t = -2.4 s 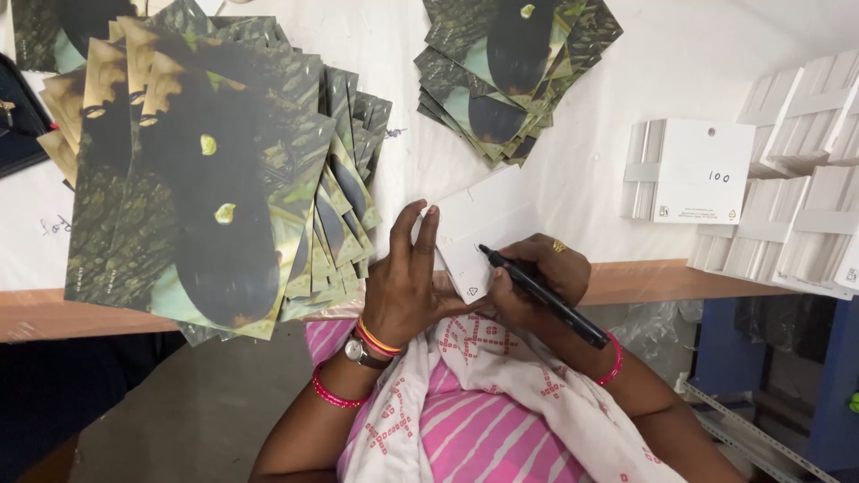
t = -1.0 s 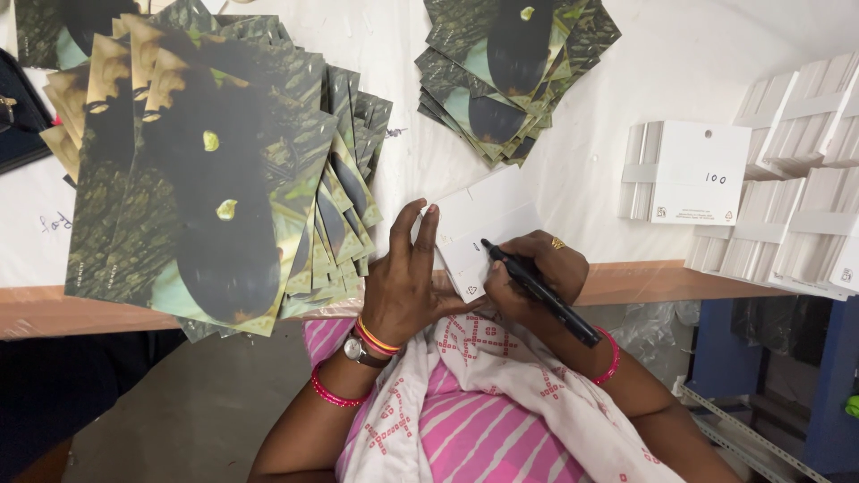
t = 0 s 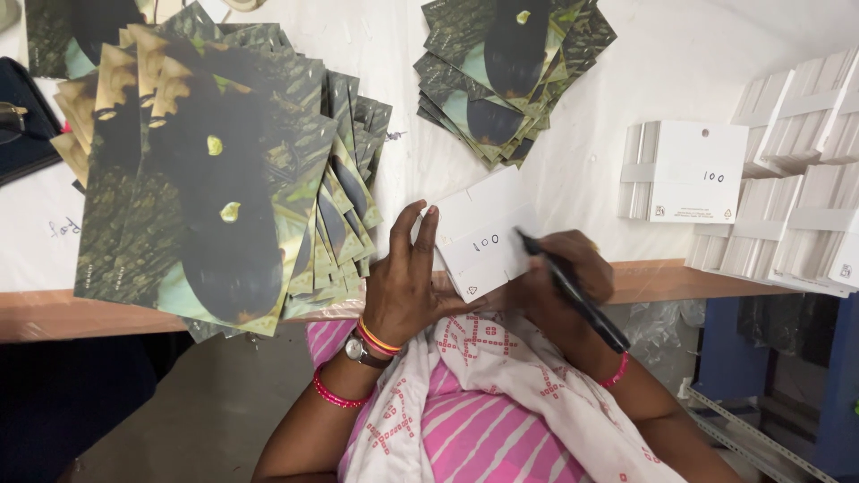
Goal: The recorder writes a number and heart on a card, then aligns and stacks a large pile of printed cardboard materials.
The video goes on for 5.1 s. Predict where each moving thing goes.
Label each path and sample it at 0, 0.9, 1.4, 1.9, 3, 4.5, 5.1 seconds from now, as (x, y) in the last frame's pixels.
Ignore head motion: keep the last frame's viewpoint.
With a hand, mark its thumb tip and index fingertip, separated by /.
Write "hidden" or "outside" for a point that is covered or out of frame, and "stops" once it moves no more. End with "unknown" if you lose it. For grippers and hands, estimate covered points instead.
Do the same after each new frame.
black marker pen: (572, 290) (618, 281) (729, 234) (581, 302) (530, 292) outside outside
black marker cap: hidden (414, 275) (413, 277) (433, 261) (454, 286) outside outside
banded bundle of white cards: (486, 235) (538, 242) (729, 157) (736, 155) stops
thick stack of printed cards: (208, 181) (208, 181) (208, 181) (208, 181) (208, 181) (208, 181) (273, 183)
left hand: (481, 304)/(426, 207) (475, 316)/(432, 212) (473, 308)/(431, 215) (435, 274)/(449, 238) (450, 296)/(454, 271) (124, 433)/(1, 377) (236, 262)/(203, 214)
right hand: (537, 255)/(545, 243) (540, 288)/(608, 236) (658, 211)/(740, 203) (554, 281)/(530, 250) (490, 286)/(489, 277) (424, 206)/(395, 144) (413, 181)/(387, 154)

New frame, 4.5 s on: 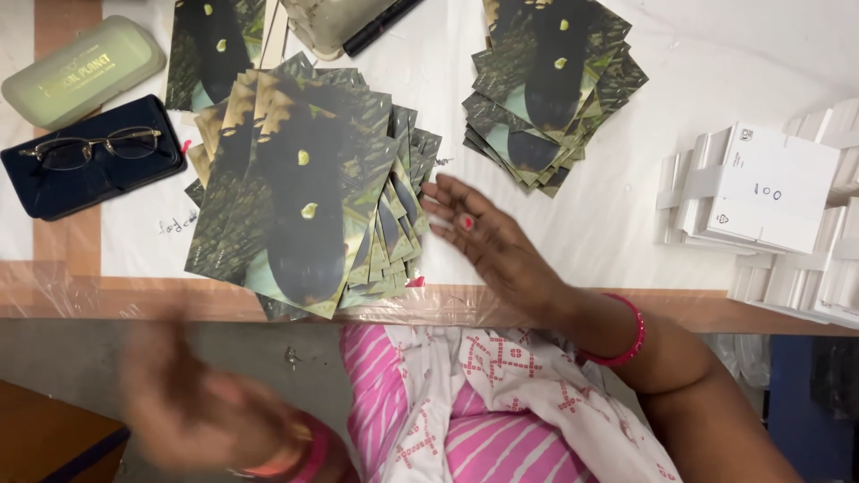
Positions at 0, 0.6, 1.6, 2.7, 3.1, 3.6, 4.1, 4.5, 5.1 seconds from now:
thick stack of printed cards: (295, 190) (342, 203) (592, 348) (586, 294) (584, 295) (589, 290) (593, 307) (603, 318) (556, 300)
small bunch of printed cards: hidden hidden (431, 199) (431, 199) (432, 192) (280, 168) (298, 176) stops
thin bunch of printed cards: hidden hidden hidden hidden hidden (444, 205) (447, 201) (475, 228) hidden
left hand: (225, 378)/(145, 328) (309, 265)/(284, 228) (497, 371)/(466, 294) (431, 252)/(346, 205) (440, 239)/(369, 183) (277, 205)/(209, 169) (464, 247)/(416, 188) (437, 246)/(428, 225) (526, 348)/(483, 240)
right hand: (467, 223)/(442, 175) (457, 206)/(435, 186) (704, 345)/(640, 275) (615, 267)/(609, 248) (614, 277)/(608, 252) (623, 270)/(613, 246) (628, 284)/(609, 258) (635, 292)/(618, 272) (587, 267)/(594, 211)

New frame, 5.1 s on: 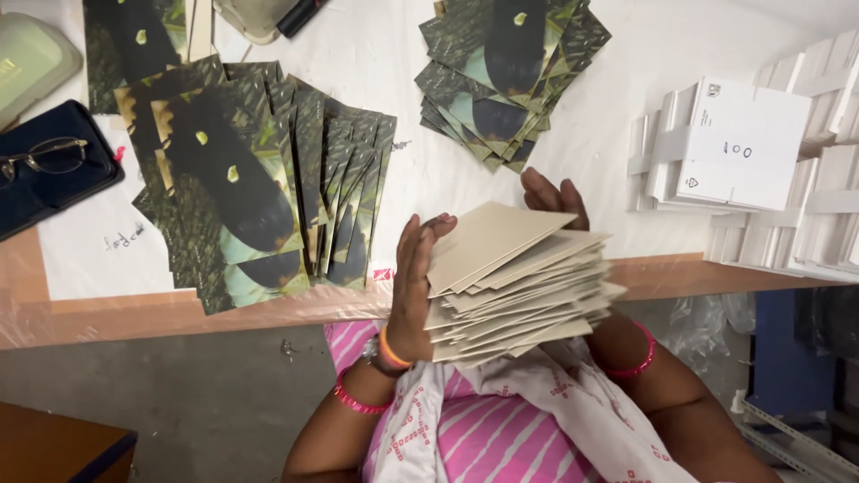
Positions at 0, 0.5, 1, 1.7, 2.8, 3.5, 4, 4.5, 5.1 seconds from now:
thick stack of printed cards: (517, 284) (486, 277) (490, 266) (492, 259) (482, 272) (513, 264) (493, 267) (494, 244) (501, 255)
fanned pile of printed cards: (507, 71) (507, 71) (507, 71) (507, 71) (496, 41) (425, 10) stops
left hand: (488, 336)/(433, 231) (477, 319)/(396, 199) (473, 376)/(390, 233) (495, 359)/(438, 221) (450, 269)/(431, 230) (509, 320)/(432, 198) (461, 261)/(441, 218) (499, 310)/(407, 191) (489, 307)/(454, 226)
right hand: (549, 245)/(554, 186) (508, 300)/(546, 216) (504, 274)/(536, 198) (490, 314)/(604, 234) (593, 66)/(579, 53) (558, 336)/(586, 197) (511, 255)/(515, 201) (541, 315)/(554, 179) (552, 278)/(550, 198)

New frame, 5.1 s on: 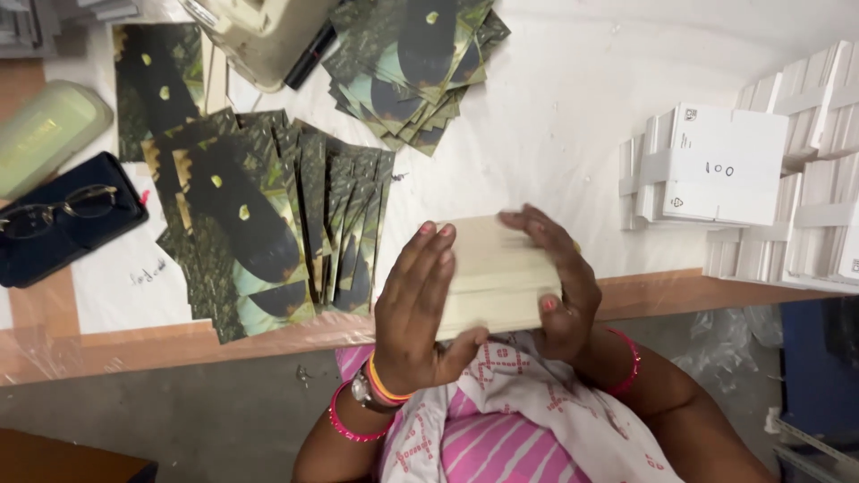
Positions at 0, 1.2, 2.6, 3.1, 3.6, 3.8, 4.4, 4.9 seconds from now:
thick stack of printed cards: (494, 275) (489, 269) (498, 272) (484, 255) (497, 264) (506, 263) (489, 248) (475, 254)
left hand: (489, 325)/(447, 250) (466, 345)/(397, 217) (449, 293)/(429, 221) (469, 304)/(441, 249) (533, 352)/(462, 264) (529, 348)/(459, 251) (495, 316)/(439, 228) (463, 327)/(416, 272)
right hand: (543, 294)/(536, 221) (557, 325)/(565, 213) (501, 284)/(510, 218) (524, 264)/(504, 233) (523, 294)/(509, 218) (544, 261)/(491, 240) (540, 241)/(543, 138) (520, 262)/(504, 176)

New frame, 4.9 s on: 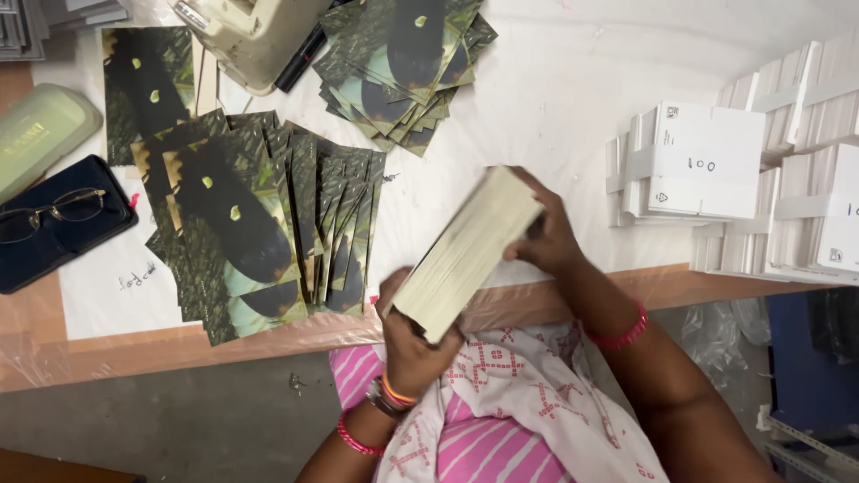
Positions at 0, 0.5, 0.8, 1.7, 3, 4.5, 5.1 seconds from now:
thick stack of printed cards: (466, 252) (477, 253) (476, 248) (483, 256) (483, 235) (479, 243) (478, 243)
left hand: (456, 325)/(407, 270) (462, 300)/(375, 206) (459, 291)/(381, 209) (452, 280)/(423, 209) (475, 285)/(465, 258) (473, 299)/(463, 274) (481, 306)/(463, 265)
right hand: (510, 258)/(493, 174) (568, 289)/(549, 171) (537, 292)/(564, 175) (509, 287)/(521, 229) (505, 272)/(509, 209) stops

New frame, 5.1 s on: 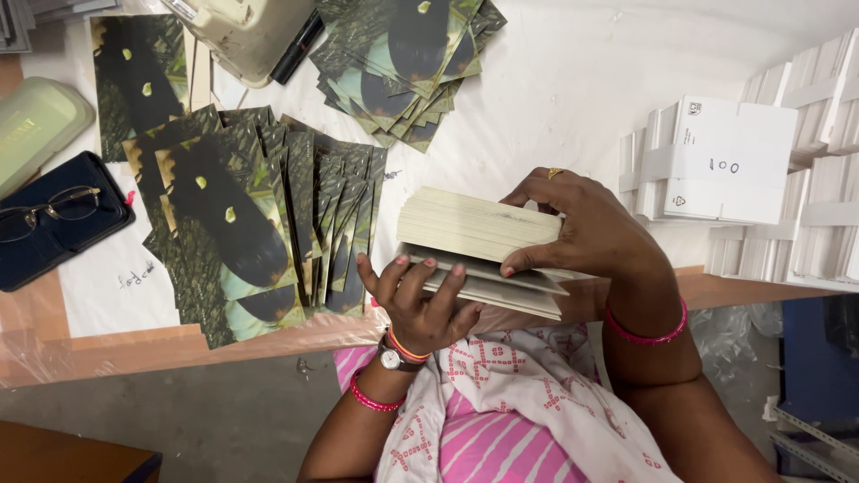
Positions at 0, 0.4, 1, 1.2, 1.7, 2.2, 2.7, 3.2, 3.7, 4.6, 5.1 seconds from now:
left hand: (481, 308)/(464, 266) (486, 309)/(463, 257) (489, 307)/(462, 255) (487, 308)/(462, 259) (488, 305)/(461, 253) (486, 306)/(455, 266) (490, 305)/(459, 258) (489, 300)/(456, 264) (487, 297)/(460, 267) (491, 297)/(456, 249) (483, 298)/(449, 268)

